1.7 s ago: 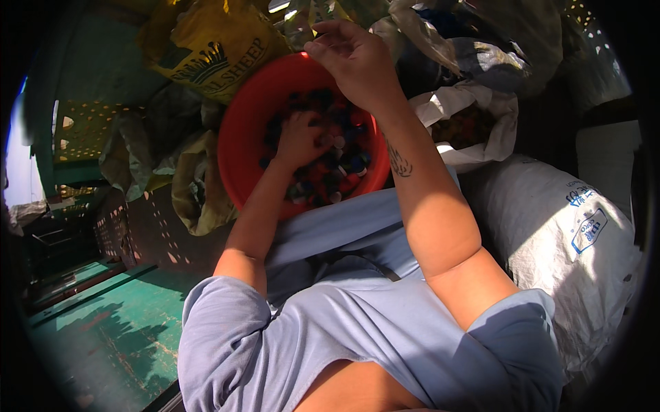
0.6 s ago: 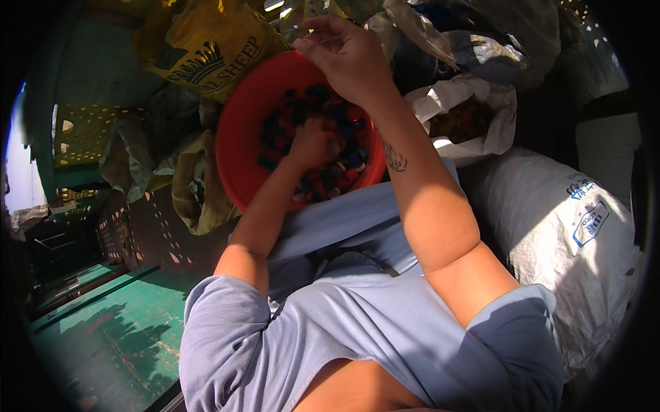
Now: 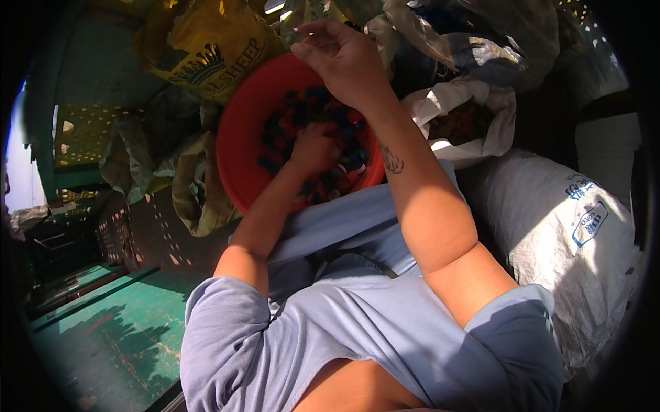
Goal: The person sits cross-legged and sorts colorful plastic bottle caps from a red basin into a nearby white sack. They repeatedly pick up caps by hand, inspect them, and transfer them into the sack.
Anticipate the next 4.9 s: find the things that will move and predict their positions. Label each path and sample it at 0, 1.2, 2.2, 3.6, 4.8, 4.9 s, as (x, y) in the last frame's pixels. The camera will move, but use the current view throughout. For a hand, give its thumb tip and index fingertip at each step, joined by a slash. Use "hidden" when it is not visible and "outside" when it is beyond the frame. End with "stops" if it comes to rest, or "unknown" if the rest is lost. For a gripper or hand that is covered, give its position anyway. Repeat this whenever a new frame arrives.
left hand: (334, 152)/(336, 143) (190, 39)/(185, 29) (317, 128)/(312, 119) (323, 155)/(328, 140) (312, 138)/(305, 127) (317, 141)/(312, 129)
right hand: (292, 50)/(303, 33) (305, 43)/(314, 28) (298, 46)/(307, 31) (288, 51)/(297, 41) (296, 45)/(307, 35) (294, 45)/(306, 36)

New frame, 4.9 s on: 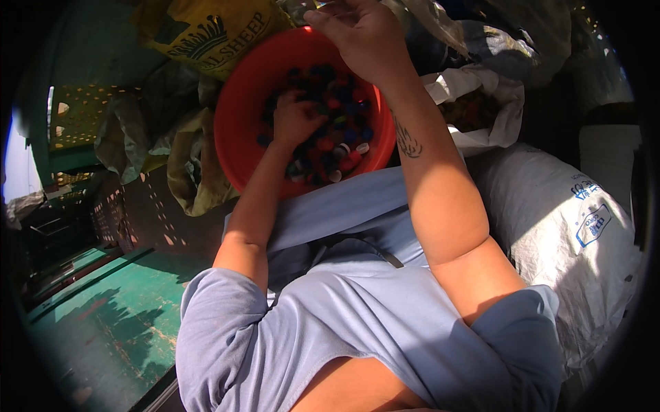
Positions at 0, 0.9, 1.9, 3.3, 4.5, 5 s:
left hand: (319, 119)/(315, 106) (345, 123)/(341, 113) (270, 141)/(269, 127) (284, 150)/(286, 137) (337, 152)/(345, 142) (326, 142)/(323, 128)
right hand: (306, 15)/(318, 7) (302, 15)/(316, 8) (297, 22)/(305, 13) (300, 22)/(310, 11) (307, 17)/(316, 8) (307, 16)/(319, 5)

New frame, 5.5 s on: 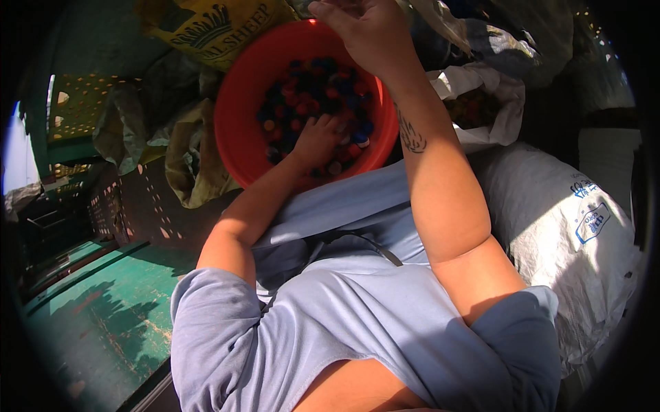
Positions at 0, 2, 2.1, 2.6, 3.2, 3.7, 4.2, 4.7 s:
left hand: (334, 147)/(343, 137) (258, 89)/(268, 86) (260, 85)/(269, 79) (338, 145)/(347, 130) (336, 144)/(345, 129) (329, 135)/(333, 121) (334, 134)/(339, 113) (341, 120)/(337, 101)
right hand: (309, 6)/outside (286, 79)/(270, 27) (285, 74)/(271, 24) (296, 41)/(307, 2) stops

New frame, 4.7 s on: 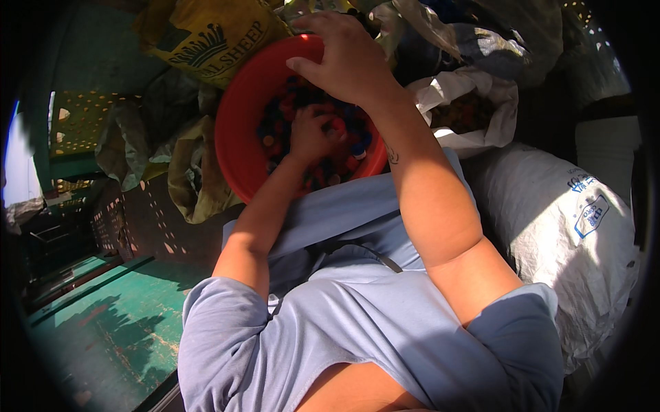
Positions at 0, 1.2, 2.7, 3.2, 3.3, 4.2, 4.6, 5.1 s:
white bottle cap: hidden (326, 119) (154, 8) hidden hidden hidden hidden hidden
left hand: (337, 132)/(333, 114) (328, 127)/(321, 118) (164, 8)/(149, 5) (334, 105)/(338, 103) (331, 111)/(337, 108) (341, 93)/(332, 90) (334, 95)/(327, 91) (340, 93)/(328, 82)
right hand: (292, 62)/(298, 23) (293, 60)/(300, 20) (300, 54)/(308, 19) (318, 33)/(334, 8) (320, 32)/(336, 8) (318, 36)/(335, 11) stops

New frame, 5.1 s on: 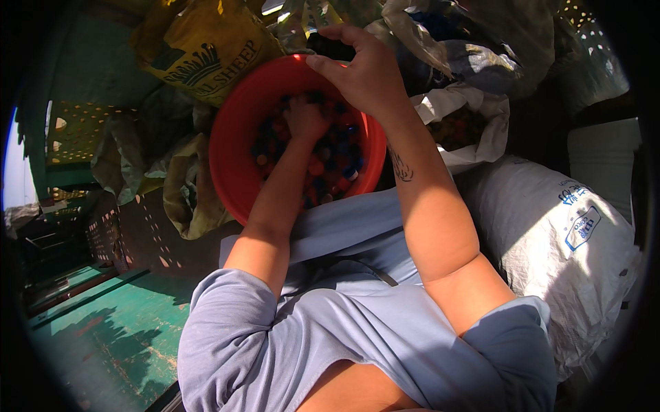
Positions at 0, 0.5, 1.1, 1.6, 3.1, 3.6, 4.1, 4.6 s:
white bottle cap: hidden hidden hidden hidden (352, 173) (322, 141) hidden hidden
left hand: (332, 111)/(321, 100) (310, 115)/(308, 110) (325, 114)/(324, 104) (319, 120)/(316, 104) (333, 167)/(342, 158) (321, 146)/(319, 138) (330, 147)/(325, 129) (326, 142)/(320, 130)
right hand: (310, 62)/(325, 33) (306, 63)/(319, 33) (307, 63)/(320, 33) (306, 65)/(320, 36) (287, 70)/(303, 44) (282, 71)/(297, 45) (279, 73)/(295, 45) (293, 68)/(306, 45)

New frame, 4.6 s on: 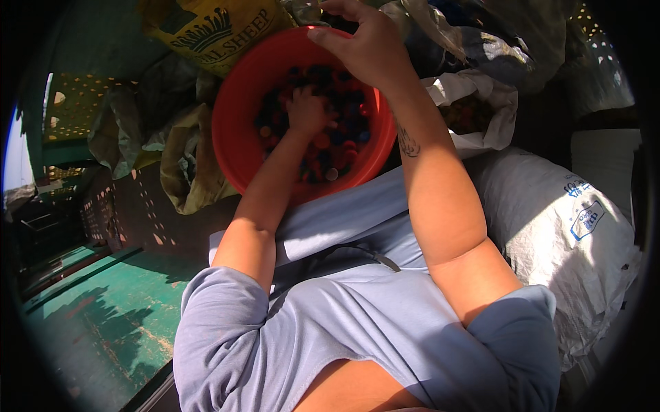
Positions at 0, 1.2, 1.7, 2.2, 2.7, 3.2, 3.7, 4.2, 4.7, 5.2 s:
left hand: (333, 117)/(327, 105) (284, 76)/(302, 64) (284, 70)/(300, 65) (280, 74)/(304, 74) (330, 115)/(325, 111) (326, 126)/(326, 118) (330, 129)/(331, 123) (324, 136)/(327, 128) (309, 154)/(312, 135) (324, 163)/(324, 157)
right hand: (314, 31)/(328, 11) (300, 80)/(299, 52) (303, 78)/(306, 57) (294, 88)/(298, 65) (311, 78)/(315, 29) (312, 72)/(319, 31) (310, 71)/(317, 29) stops

